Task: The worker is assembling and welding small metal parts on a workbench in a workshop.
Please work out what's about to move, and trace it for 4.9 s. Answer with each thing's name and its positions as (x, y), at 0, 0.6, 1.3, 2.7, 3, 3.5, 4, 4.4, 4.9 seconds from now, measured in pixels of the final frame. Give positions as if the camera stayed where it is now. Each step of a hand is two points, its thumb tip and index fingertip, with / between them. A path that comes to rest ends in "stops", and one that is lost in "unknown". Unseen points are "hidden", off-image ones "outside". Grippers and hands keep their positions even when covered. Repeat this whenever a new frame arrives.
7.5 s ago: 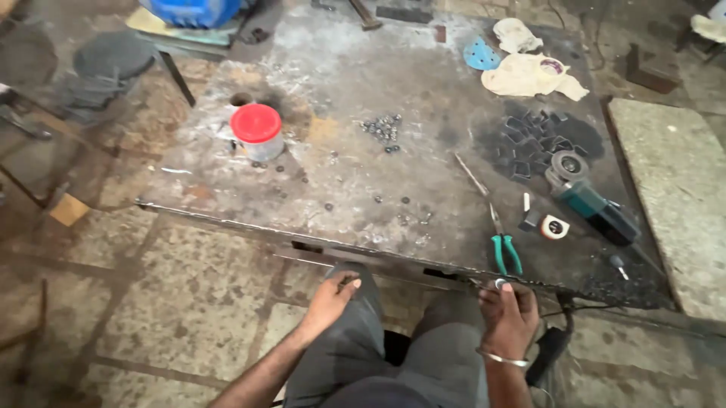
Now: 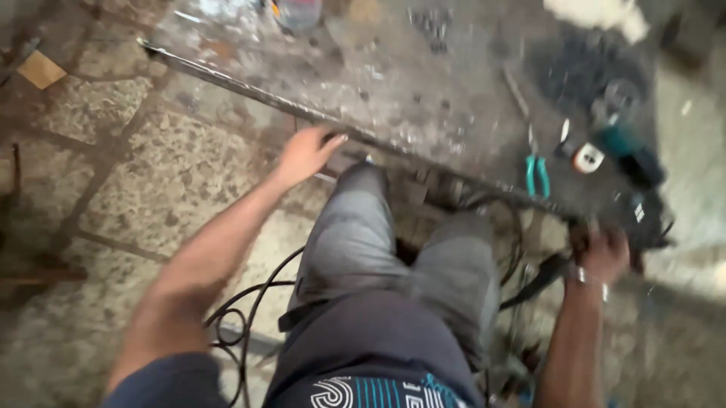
small silver metal nut: hidden (423, 146) (428, 149) (431, 105) (430, 101) (415, 138) (392, 142) (349, 62) (342, 67)
left hand: (338, 149)/(336, 139) (417, 138)/(418, 140) (416, 144)/(430, 133) (429, 107)/(428, 101) (428, 102)/(429, 98) (409, 139)/(419, 127) (391, 139)/(391, 126) (348, 67)/(342, 57) (344, 73)/(336, 63)
right hand: (586, 239)/(596, 229) (432, 144)/(430, 144) (434, 153)/(430, 151) (433, 162)/(434, 157) (433, 146)/(431, 145) (421, 142)/(417, 147) (399, 139)/(396, 145) (386, 85)/(389, 82) (364, 67)/(368, 60)

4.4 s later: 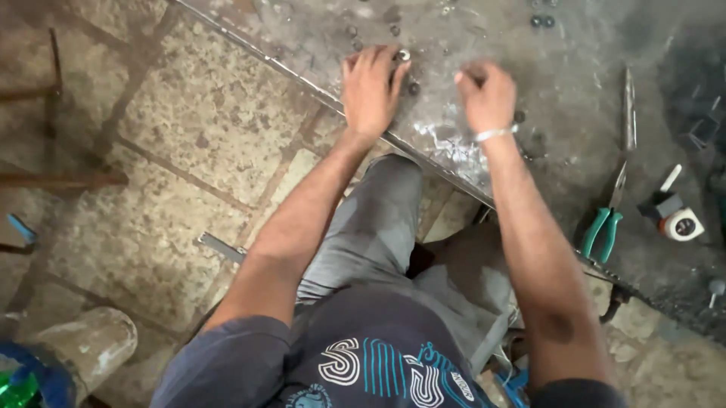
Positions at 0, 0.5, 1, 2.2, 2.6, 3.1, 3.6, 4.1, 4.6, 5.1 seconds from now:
small silver metal nut: (403, 54) (392, 57) (474, 96) (556, 147) (558, 145) (556, 145) (557, 144) (556, 142) stops
left hand: (400, 63)/(392, 44) (395, 68)/(385, 48) (467, 101)/(462, 78) (555, 157)/(556, 135) (556, 157)/(559, 129) (554, 156)/(558, 130) (554, 152)/(557, 130) stops
right hand: (458, 75)/(464, 68) (432, 19)/(441, 8) (490, 225)/(489, 218) (507, 268)/(506, 255) (514, 251)/(512, 242) (528, 234)/(526, 224) (540, 215)/(542, 206) (572, 187)/(578, 180) (568, 150)/(573, 147) (560, 136)/(573, 137)

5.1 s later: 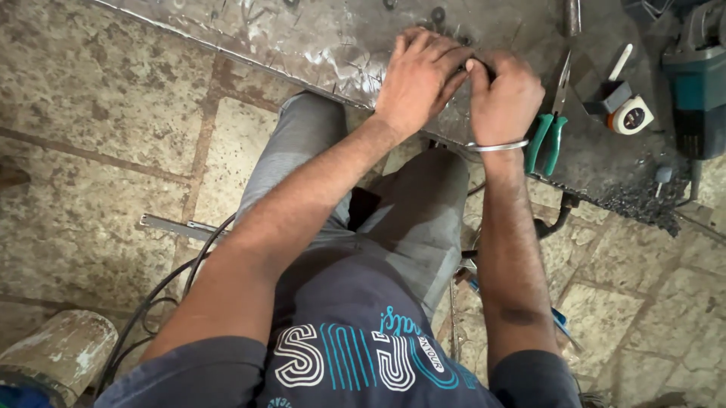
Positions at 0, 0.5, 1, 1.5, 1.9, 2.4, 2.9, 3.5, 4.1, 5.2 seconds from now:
right hand: (471, 61)/(485, 59) (468, 60)/(492, 66) (475, 65)/(487, 62) (499, 84)/(495, 70) (495, 79)/(496, 62) (494, 75)/(496, 65) (478, 60)/(498, 63) (485, 64)/(497, 60) (492, 66)/(497, 55) (478, 61)/(494, 58)

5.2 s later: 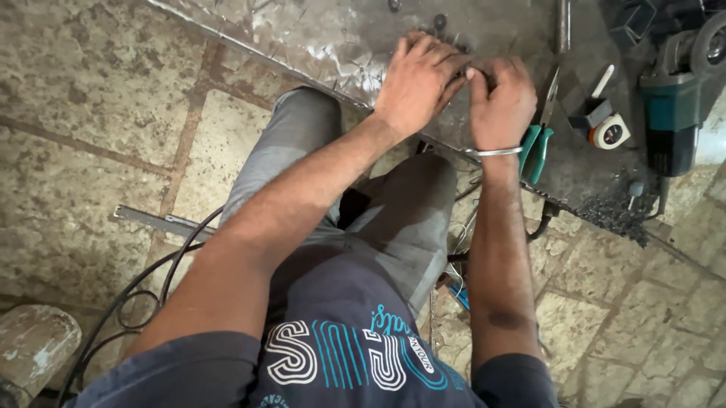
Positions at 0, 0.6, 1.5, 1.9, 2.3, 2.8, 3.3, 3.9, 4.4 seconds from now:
black welding torch: (535, 233) (535, 233) (535, 233) (535, 233) (535, 233) (535, 233) (535, 233) (515, 237) (510, 296)
small silver metal nut: (468, 71) (463, 72) (460, 73) (462, 67) (461, 62) (463, 68) (461, 63) (459, 53) (459, 53)
left hand: (464, 81)/(464, 55) (463, 80)/(462, 57) (465, 83)/(467, 58) (463, 78)/(466, 52) (456, 76)/(457, 50) (457, 77)/(459, 52) (464, 74)/(464, 45) (457, 122)/(456, 91) (430, 179)/(429, 158)
right hand: (471, 70)/(486, 68) (471, 69)/(487, 69) (472, 68)/(487, 68) (471, 64)/(486, 63) (466, 59)/(482, 60) (468, 65)/(482, 63) (474, 85)/(501, 71) (498, 234)/(514, 236) (515, 297)/(497, 276)

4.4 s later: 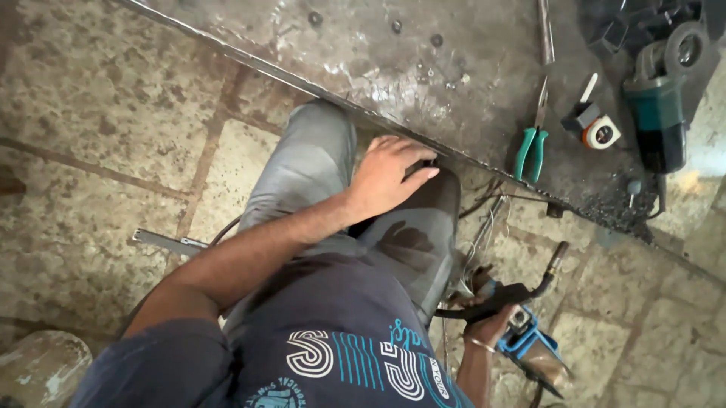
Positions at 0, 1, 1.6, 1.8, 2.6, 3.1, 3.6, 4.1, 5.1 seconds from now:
black welding torch: (508, 298) (462, 150) (454, 143) (453, 141) (450, 136) (468, 147) (499, 233) (514, 256) (551, 209)
left hand: (433, 175)/(432, 157) (454, 175)/(437, 143) (452, 167)/(436, 137) (452, 166)/(437, 136) (451, 167)/(435, 139) (452, 172)/(435, 143) (452, 180)/(439, 154) (438, 172)/(432, 149) (400, 100)/(390, 88)
right hand: (514, 301)/(496, 282) (465, 189)/(459, 184) (460, 182)/(455, 179) (460, 180)/(456, 174) (460, 178)/(455, 171) (471, 188)/(466, 176) (495, 253)/(479, 243) (502, 266)/(482, 262) (513, 146)/(519, 148)

